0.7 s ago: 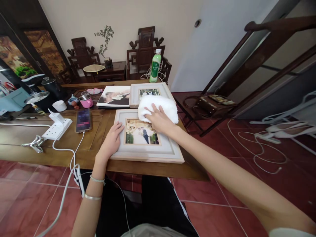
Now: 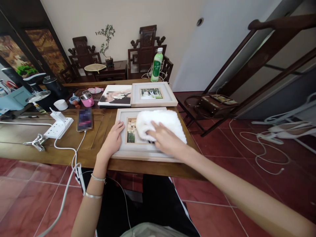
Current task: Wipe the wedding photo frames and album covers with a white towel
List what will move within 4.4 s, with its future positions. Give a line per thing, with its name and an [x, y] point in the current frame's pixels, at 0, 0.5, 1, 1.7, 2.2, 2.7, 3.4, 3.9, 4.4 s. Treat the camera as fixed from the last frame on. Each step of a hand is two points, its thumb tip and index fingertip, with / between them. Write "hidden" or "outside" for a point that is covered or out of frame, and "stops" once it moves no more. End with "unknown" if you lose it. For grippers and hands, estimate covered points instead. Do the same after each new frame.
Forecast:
fluffy white towel: [160, 126] [155, 136] [157, 122] [151, 143] [140, 119] [173, 139] [133, 114] [173, 111] [185, 140]
left hand: [120, 132]/[127, 125] [120, 132]/[127, 126] [120, 133]/[128, 126] [121, 131]/[126, 124] [123, 127]/[122, 116] [122, 132]/[126, 125] [119, 135]/[130, 129] [118, 135]/[129, 129] [119, 134]/[127, 126]
right hand: [159, 140]/[144, 133] [156, 150]/[139, 147] [154, 135]/[141, 130] [154, 160]/[135, 156] [129, 133]/[124, 130] [166, 157]/[153, 154] [131, 124]/[124, 123] [172, 123]/[161, 125] [202, 138]/[182, 142]

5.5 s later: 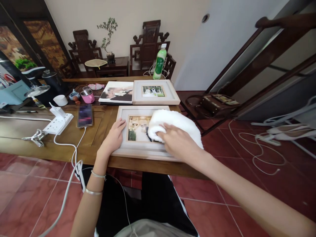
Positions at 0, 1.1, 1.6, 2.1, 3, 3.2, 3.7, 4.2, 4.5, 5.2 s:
fluffy white towel: [175, 126] [145, 138] [179, 126] [169, 127] [163, 129] [163, 146] [154, 110] [148, 144] [152, 111] [160, 136]
right hand: [168, 140]/[157, 135] [139, 155]/[133, 156] [181, 141]/[166, 139] [164, 142]/[154, 142] [157, 144]/[146, 141] [163, 165]/[144, 162] [152, 124]/[140, 121] [153, 162]/[133, 160] [147, 125]/[136, 120] [161, 150]/[148, 155]

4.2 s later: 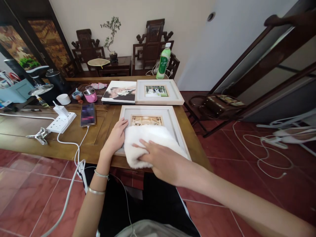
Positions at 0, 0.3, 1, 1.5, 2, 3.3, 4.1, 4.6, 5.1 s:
fluffy white towel: [152, 144] [156, 111] [164, 136] [142, 108] [180, 107] [172, 149] [165, 143] [158, 109] [154, 146]
right hand: [158, 162]/[136, 159] [151, 125]/[140, 120] [165, 150]/[151, 155] [142, 121]/[132, 120] [176, 118]/[165, 120] [170, 170]/[149, 165] [168, 162]/[146, 157] [152, 124]/[142, 118] [160, 164]/[136, 164]

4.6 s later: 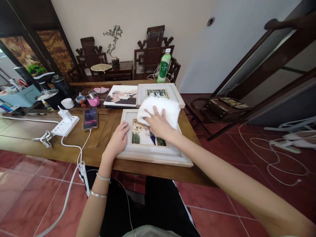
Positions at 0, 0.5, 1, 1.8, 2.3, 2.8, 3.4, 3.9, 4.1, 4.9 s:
fluffy white towel: [159, 113] [154, 150] [144, 117] [181, 148] [173, 147] [184, 121] [191, 159] [139, 111] [139, 124] [175, 108]
left hand: [126, 133]/[132, 127] [125, 132]/[132, 126] [126, 127]/[128, 117] [125, 133]/[132, 125] [124, 132]/[132, 126] [124, 134]/[133, 126] [125, 131]/[131, 123] [128, 127]/[117, 113] [126, 126]/[117, 113] [123, 135]/[131, 125]
right hand: [153, 127]/[143, 121] [161, 168]/[137, 167] [140, 131]/[131, 128] [178, 169]/[159, 164] [170, 168]/[153, 165] [186, 137]/[171, 136] [206, 174]/[179, 168] [134, 123]/[127, 121] [135, 137]/[127, 136] [169, 119]/[162, 120]

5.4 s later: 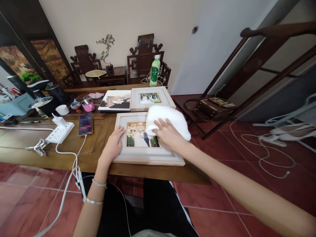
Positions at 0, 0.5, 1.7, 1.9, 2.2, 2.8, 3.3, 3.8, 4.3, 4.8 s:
fluffy white towel: [167, 122] [163, 136] [151, 119] [154, 140] [147, 142] [140, 135] [168, 120] [174, 145] [163, 115] [167, 142]
left hand: [119, 139]/[127, 131] [118, 140]/[127, 131] [121, 138]/[128, 129] [120, 138]/[126, 129] [120, 139]/[126, 130] [124, 134]/[123, 124] [121, 138]/[126, 130] [118, 139]/[125, 129] stops
right hand: [161, 135]/[154, 132] [164, 153]/[148, 148] [149, 133]/[137, 129] [157, 156]/[138, 156] [151, 158]/[133, 155] [140, 149]/[126, 151] [171, 134]/[156, 134] [177, 163]/[158, 160] [162, 128]/[148, 122] [166, 162]/[149, 156]

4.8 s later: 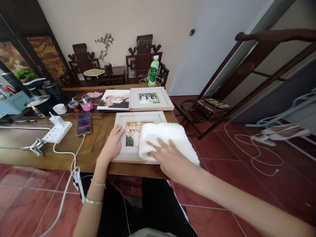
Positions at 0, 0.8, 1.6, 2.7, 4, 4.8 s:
fluffy white towel: [166, 142] [158, 122] [156, 112] [149, 114] [142, 137] [127, 115]
left hand: [118, 139]/[126, 130] [118, 139]/[126, 129] [118, 139]/[126, 130] [118, 138]/[125, 130] [121, 133]/[122, 123] [118, 137]/[127, 130]
right hand: [166, 161]/[148, 155] [153, 137]/[143, 131] [151, 126]/[142, 120] [147, 128]/[135, 123] [143, 152]/[126, 152] [127, 123]/[118, 123]

